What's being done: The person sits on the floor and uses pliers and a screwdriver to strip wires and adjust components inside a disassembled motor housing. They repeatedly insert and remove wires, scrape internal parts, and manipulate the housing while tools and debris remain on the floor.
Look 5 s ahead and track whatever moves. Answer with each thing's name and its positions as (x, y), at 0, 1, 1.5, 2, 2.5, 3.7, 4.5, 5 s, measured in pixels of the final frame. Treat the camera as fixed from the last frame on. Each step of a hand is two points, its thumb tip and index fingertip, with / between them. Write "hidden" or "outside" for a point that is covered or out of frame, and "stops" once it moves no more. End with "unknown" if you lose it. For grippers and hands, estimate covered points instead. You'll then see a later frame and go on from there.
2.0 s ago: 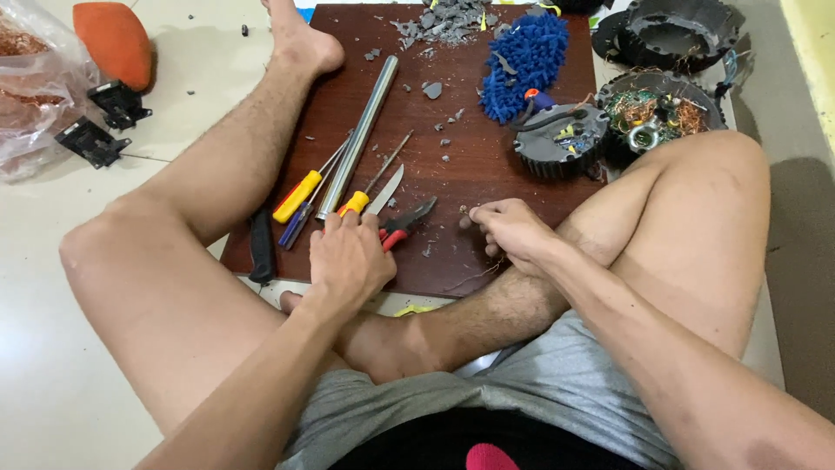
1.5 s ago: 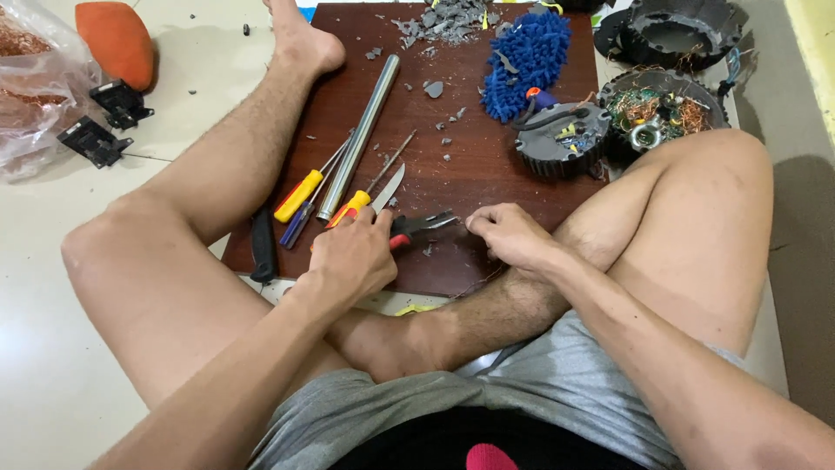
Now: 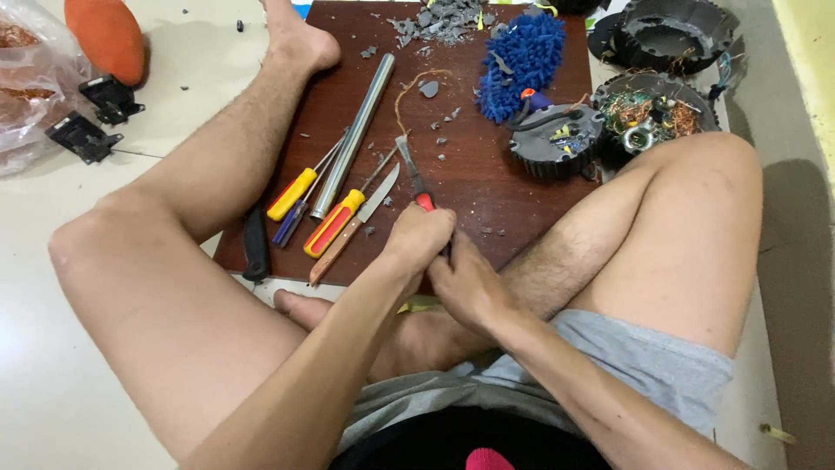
red and black pliers: (420, 189) (439, 223) (405, 217) (391, 231) stops
thin copper wire strand: (411, 86) hidden hidden (466, 255) (466, 255) (464, 252) (459, 245) (455, 207)
left hand: (449, 231)/(443, 217) (418, 247)/(409, 237) (399, 239)/(381, 234) (466, 259)/(463, 242) (465, 253)/(463, 246) (458, 248)/(463, 252) (448, 245)/(453, 251) (434, 241)/(434, 239)
right hand: (429, 261)/(439, 243) (489, 207)/(489, 147) (493, 213)/(490, 209) (476, 240)/(475, 248) (473, 240)/(475, 251) (474, 244)/(470, 252) (475, 240)/(476, 248) (493, 234)/(497, 218)

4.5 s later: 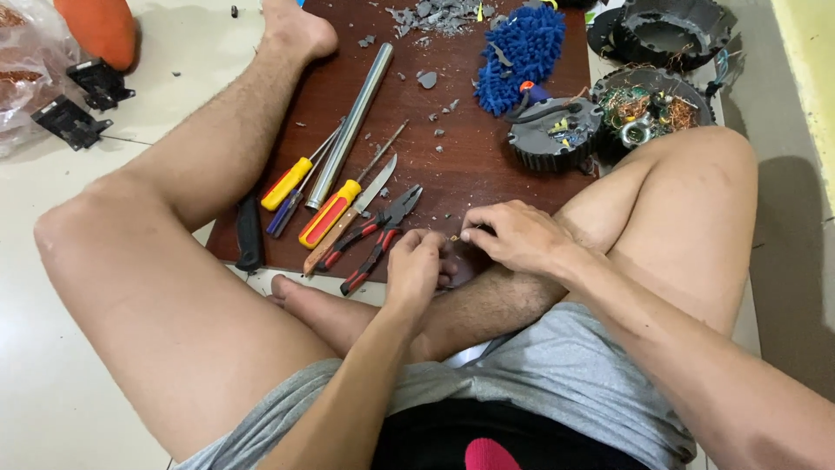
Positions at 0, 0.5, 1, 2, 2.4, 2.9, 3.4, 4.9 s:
thin copper wire strand: (455, 240) (451, 202) (447, 204) (458, 134) hidden hidden hidden hidden
left hand: (444, 240)/(449, 246) (430, 236)/(430, 234) (426, 238)/(426, 237) (431, 194)/(432, 190) (601, 68)/(605, 82) (482, 235)/(468, 214) (462, 217)/(465, 212) (466, 221)/(467, 213)
right hand: (471, 234)/(472, 243) (488, 229)/(493, 214) (475, 229)/(472, 223) (471, 237)/(480, 220) (460, 229)/(469, 222) (474, 208)/(476, 205) (477, 201)/(484, 198) (473, 211)/(472, 202)

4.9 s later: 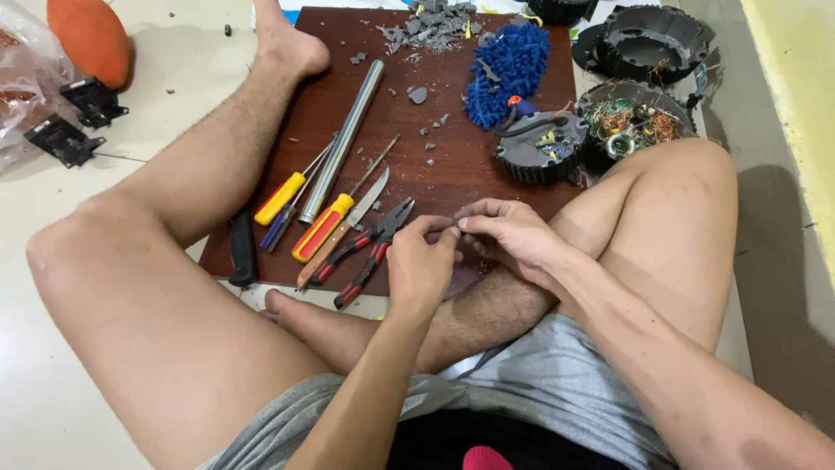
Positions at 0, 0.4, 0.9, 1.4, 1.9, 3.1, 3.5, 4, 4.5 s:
left hand: (453, 236)/(454, 227) (446, 239)/(451, 235) (441, 241)/(443, 237) (444, 237)/(447, 238) (446, 231)/(444, 244) (446, 231)/(455, 226) stops
right hand: (460, 225)/(458, 216) (457, 230)/(455, 222) (454, 235)/(449, 234) (457, 232)/(452, 236) (448, 242)/(452, 241) (459, 223)/(454, 236) (458, 228)/(455, 235) (460, 218)/(452, 233) (464, 221)/(458, 236)

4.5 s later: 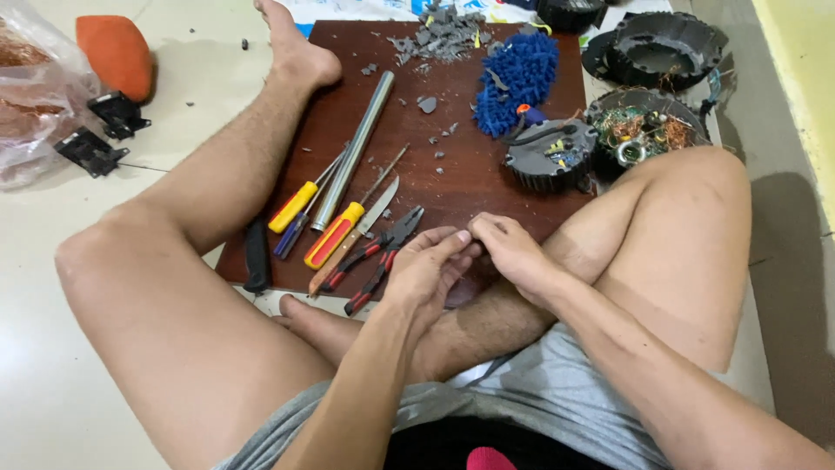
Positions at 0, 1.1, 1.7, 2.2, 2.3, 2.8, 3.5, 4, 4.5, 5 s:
red and black pliers: (389, 244) (389, 244) (389, 244) (389, 244) (389, 244) (389, 244) (391, 243) (375, 235) (362, 239) (362, 239)
round grey motor housing with wires: (551, 154) (551, 154) (551, 154) (551, 154) (551, 154) (551, 154) (549, 149) (500, 169) (489, 189) (492, 185)
small yellow screwdriver: (296, 204) (296, 204) (296, 204) (296, 204) (296, 204) (296, 204) (296, 204) (296, 204) (303, 199) (292, 222)
blue and orange screwdriver: (530, 115) (530, 115) (530, 115) (530, 115) (530, 115) (530, 115) (530, 115) (543, 129) stops
left hand: (467, 236)/(459, 231) (440, 244)/(440, 241) (441, 247)/(441, 232) (459, 246)/(449, 232) (459, 250)/(451, 240) (438, 241)/(437, 241) (392, 290)/(378, 277) (382, 276)/(363, 271) (299, 221)/(284, 214) (299, 247)/(276, 239)
right hand: (470, 225)/(465, 241) (489, 217)/(486, 222) (570, 153)/(569, 155) (468, 231)/(459, 220) (462, 256)/(452, 244) (628, 100)/(619, 111) (548, 161)/(606, 139) (531, 148)/(546, 161) (496, 178)/(517, 183) (505, 163)/(531, 158)

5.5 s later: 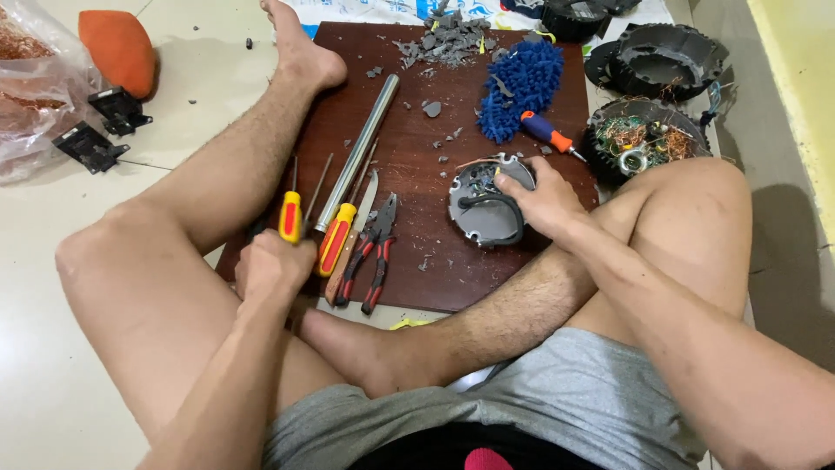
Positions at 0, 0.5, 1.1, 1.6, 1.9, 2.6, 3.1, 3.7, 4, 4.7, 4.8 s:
round grey motor housing with wires: (493, 200) (500, 199) (517, 213) (512, 217) (537, 211) (513, 193) (511, 219) (514, 220) (518, 213) (501, 212) (502, 199)
dark blue handled screwdriver: (307, 225) (408, 242) (481, 241) (486, 231) (484, 234) (482, 241) (476, 257) (490, 259) hidden hidden hidden
left hand: (298, 254)/(285, 253) (406, 249)/(405, 256) (473, 249)/(481, 242) (477, 250)/(489, 238) (507, 212)/(510, 220) (473, 259)/(482, 246) (469, 280)/(481, 266) (484, 275)/(494, 277) (520, 272)/(519, 273) (508, 272)/(507, 268) (526, 234)/(531, 239)
right hand: (498, 181)/(520, 167) (514, 166)/(529, 164) (514, 147)/(538, 163) (512, 156)/(520, 172) (524, 156)/(535, 169) (547, 149)/(558, 156) (508, 166)/(520, 184) (512, 145)/(546, 174) (502, 157)/(529, 177) (501, 155)/(524, 175) (486, 164)/(516, 176)

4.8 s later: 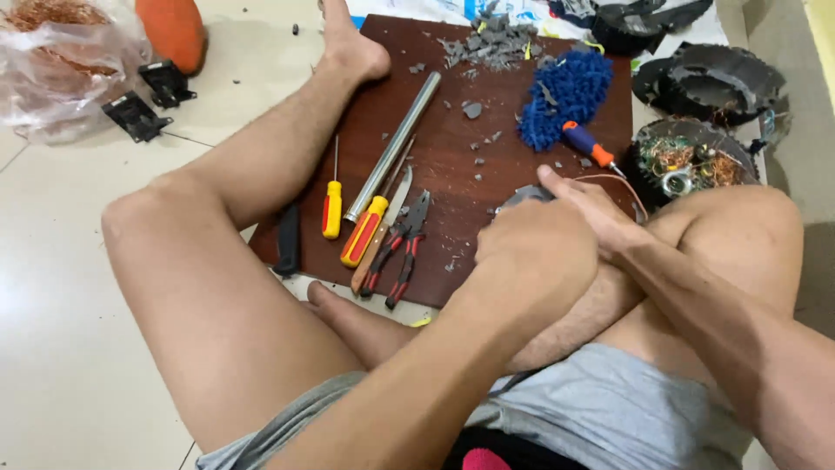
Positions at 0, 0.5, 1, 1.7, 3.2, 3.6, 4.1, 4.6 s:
round grey motor housing with wires: (535, 204) (531, 224) (530, 218) (528, 246) (515, 234) (521, 219) (522, 222) (529, 220)
dark blue handled screwdriver: hidden hidden hidden (527, 278) hidden hidden (516, 247) hidden
left hand: (557, 241)/(560, 247) (559, 282)/(539, 289) (527, 280)/(520, 283) (523, 323)/(523, 308) (483, 276)/(488, 278) (543, 254)/(528, 265) (503, 271)/(499, 268) (521, 260)/(527, 269)
right hand: (521, 168)/(546, 183) (524, 171)/(537, 188) (544, 157)/(542, 177) (536, 186)/(532, 212) (545, 241)/(541, 233) (552, 243)/(546, 241) (554, 230)/(557, 222) (560, 234)/(558, 233)

